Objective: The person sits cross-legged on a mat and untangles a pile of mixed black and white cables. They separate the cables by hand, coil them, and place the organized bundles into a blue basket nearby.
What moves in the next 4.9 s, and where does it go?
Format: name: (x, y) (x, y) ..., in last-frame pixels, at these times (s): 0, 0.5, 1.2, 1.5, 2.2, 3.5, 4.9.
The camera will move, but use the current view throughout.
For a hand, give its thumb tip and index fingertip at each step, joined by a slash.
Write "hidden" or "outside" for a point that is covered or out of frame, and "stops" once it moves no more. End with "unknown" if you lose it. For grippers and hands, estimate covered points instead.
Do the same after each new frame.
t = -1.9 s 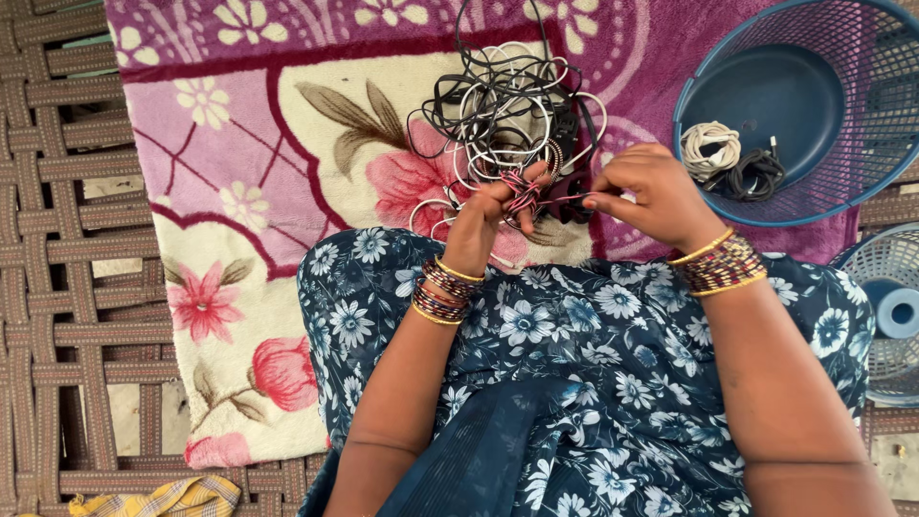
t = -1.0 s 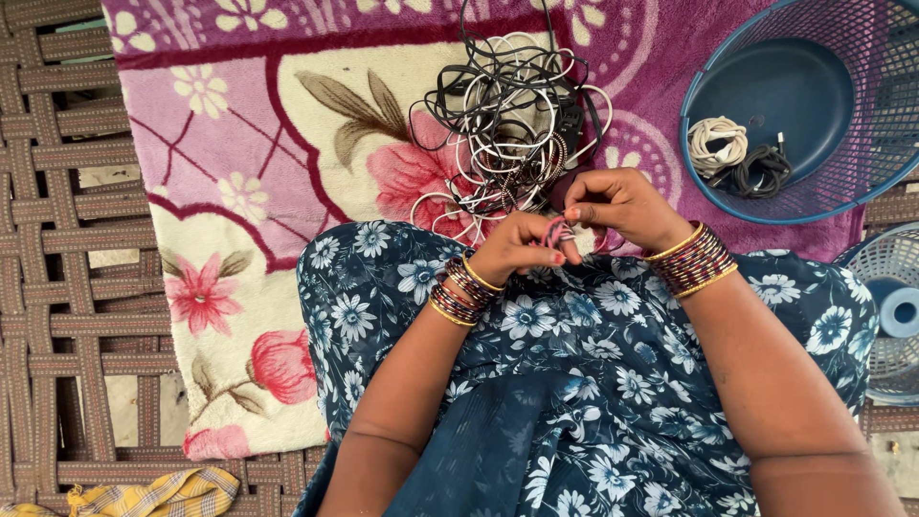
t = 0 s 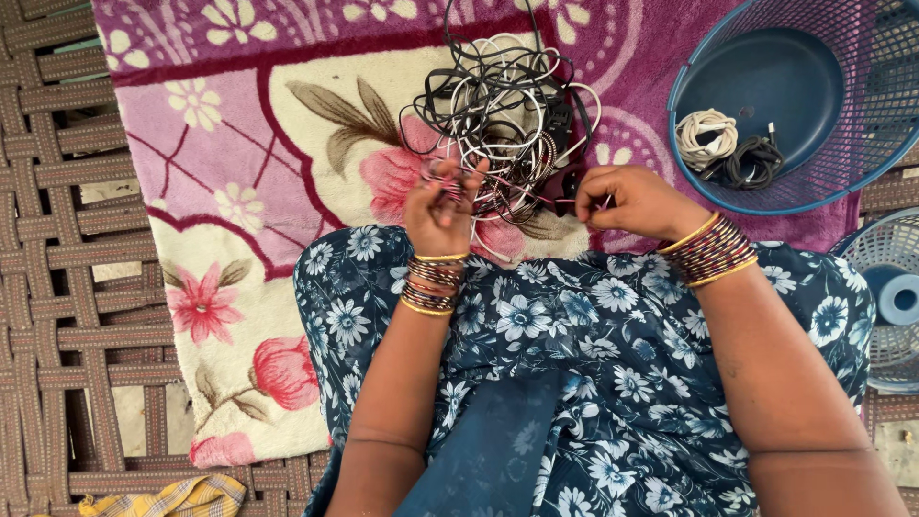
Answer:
pink and black cable: (457, 187) (464, 197) (524, 185) (516, 177) (511, 179) (555, 190) (563, 192)
left hand: (431, 181)/(450, 164) (452, 185)/(467, 172) (530, 203)/(544, 187) (507, 184)/(530, 165) (530, 207)/(505, 148) (557, 231)/(567, 211) (557, 240)/(572, 198)
right hand: (593, 224)/(583, 216) (627, 161)/(614, 154) (550, 194)/(537, 194) (550, 189)/(546, 184) (537, 197)/(531, 221) (550, 212)/(553, 188) (548, 235)/(535, 184)

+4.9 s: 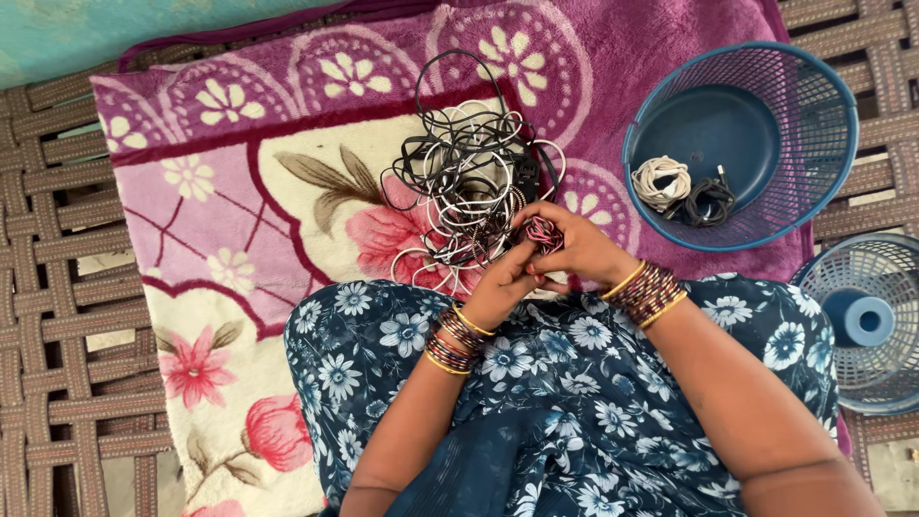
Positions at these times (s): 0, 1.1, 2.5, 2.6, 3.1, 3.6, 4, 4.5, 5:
pink and black cable: (541, 234) (548, 247) (553, 237) (557, 243) (592, 220) (532, 243) (527, 245) (515, 241) (495, 234)
left hand: (541, 278)/(550, 239) (540, 294)/(560, 255) (540, 282)/(545, 240) (547, 302)/(551, 244) (516, 305)/(535, 260) (547, 259)/(531, 254) (519, 252)/(522, 247) (515, 246)/(520, 243) (490, 236)/(498, 236)
right hand: (531, 273)/(514, 229) (547, 278)/(529, 244) (539, 267)/(527, 236) (543, 274)/(530, 246) (580, 255)/(570, 229) (536, 251)/(537, 225) (524, 271)/(522, 232) (525, 243)/(518, 228) (516, 249)/(523, 231)

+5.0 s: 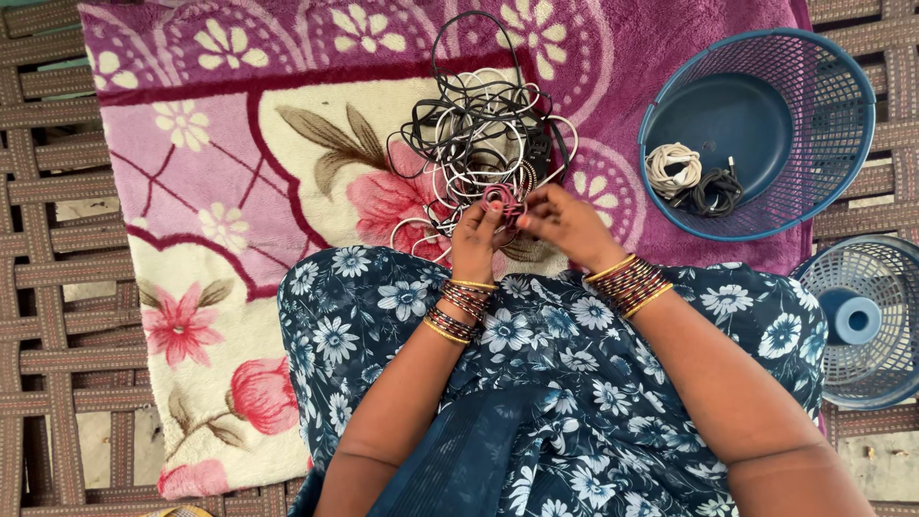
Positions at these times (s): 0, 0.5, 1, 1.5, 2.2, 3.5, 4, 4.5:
pink and black cable: (500, 203) (489, 200) (503, 208) (510, 214) (506, 210) (501, 234) (522, 212) (514, 206)
left hand: (494, 204)/(503, 205) (485, 204)/(490, 205) (496, 210)/(501, 216) (513, 221)/(506, 194) (481, 212)/(494, 201) (509, 222)/(496, 222) (515, 229)/(514, 204) (512, 220)/(513, 192)
right hand: (521, 220)/(528, 202) (524, 236)/(529, 227) (538, 208)/(541, 200) (543, 209)/(542, 200) (522, 243)/(519, 238) (515, 276)/(509, 265) (554, 212)/(550, 199) (542, 220)/(531, 215)

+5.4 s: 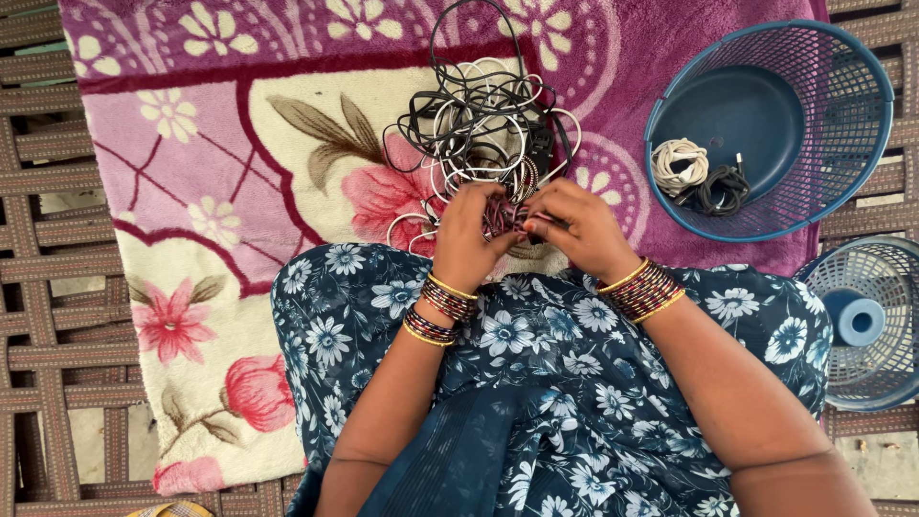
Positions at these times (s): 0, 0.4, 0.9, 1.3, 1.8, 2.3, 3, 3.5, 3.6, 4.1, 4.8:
pink and black cable: (501, 217) (515, 201) (514, 214) (517, 221) (519, 220) (515, 211) (522, 210) (518, 204) (524, 206) (527, 214) (526, 203)
left hand: (517, 236)/(498, 191) (515, 214)/(512, 188) (501, 210)/(508, 191) (501, 211)/(517, 196) (506, 213)/(522, 197) (511, 221)/(512, 187) (522, 220)/(518, 185) (515, 219)/(514, 181) (519, 221)/(519, 184) (520, 238)/(527, 189) (510, 206)/(522, 183)

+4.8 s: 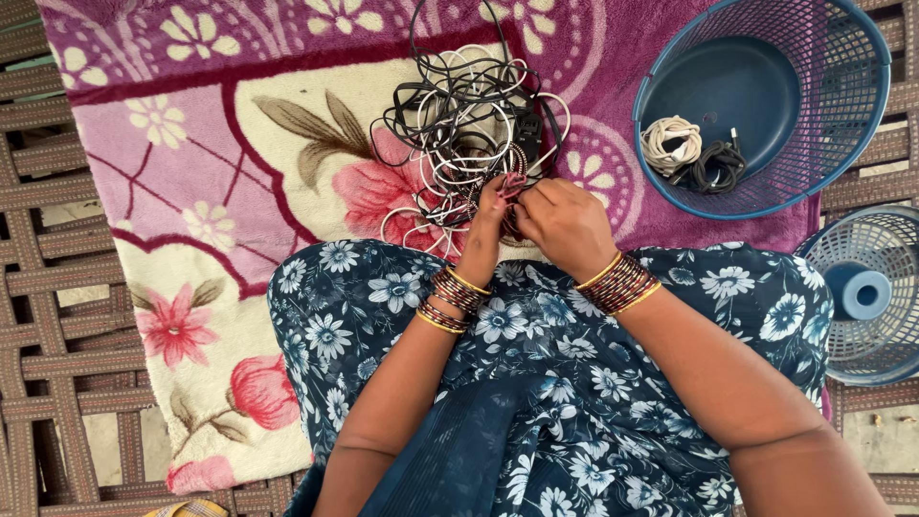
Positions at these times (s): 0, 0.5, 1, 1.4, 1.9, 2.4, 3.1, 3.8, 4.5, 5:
pink and black cable: (511, 194) (511, 205) (517, 195) (524, 211) (511, 189) (544, 212) (534, 207) (512, 190) (523, 212) (519, 216)
left hand: (496, 198)/(508, 173) (496, 200)/(506, 184) (518, 203)/(517, 177) (530, 236)/(535, 188) (522, 206)/(509, 162) (543, 226)/(549, 196) (523, 218)/(523, 187) (500, 201)/(494, 176) (518, 210)/(515, 201) (512, 209)/(508, 202)
right hand: (516, 210)/(530, 206) (515, 219)/(521, 209) (527, 217)/(533, 203) (545, 214)/(554, 188) (547, 205)/(542, 197) (564, 169)/(571, 169) (543, 188)/(537, 190) (519, 221)/(517, 207) (533, 202)/(538, 177) (526, 204)/(527, 193)

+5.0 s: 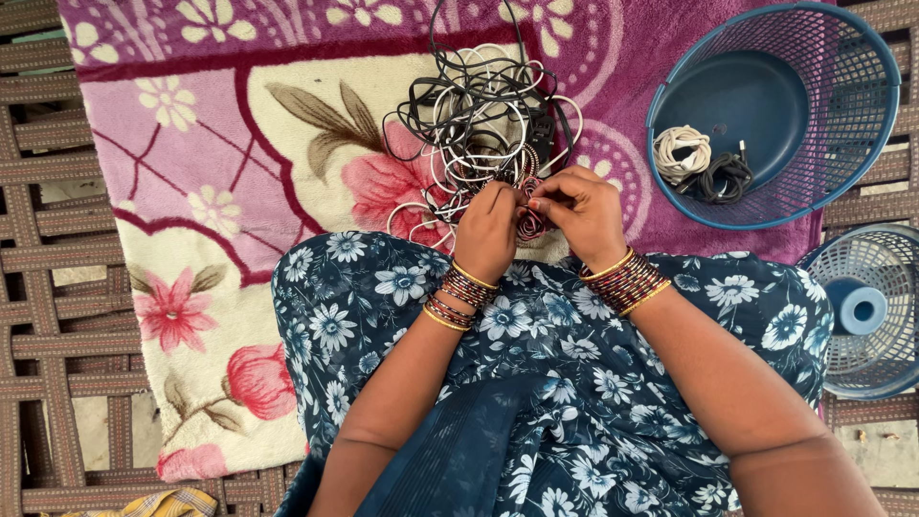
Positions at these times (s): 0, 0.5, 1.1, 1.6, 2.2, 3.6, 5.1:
pink and black cable: (528, 215) (517, 209) (515, 219) (505, 230) (511, 221) (526, 206) (554, 196)
left hand: (521, 208)/(518, 200) (509, 201)/(507, 198) (507, 198)/(507, 195) (507, 203)/(509, 205) (509, 198)/(512, 197) (506, 181)/(516, 173) (483, 223)/(486, 192)
right hand: (536, 204)/(537, 193) (524, 210)/(526, 197) (522, 202)/(521, 188) (519, 218)/(523, 205) (521, 206)/(527, 201) (542, 191)/(550, 182) (556, 204)/(565, 180)

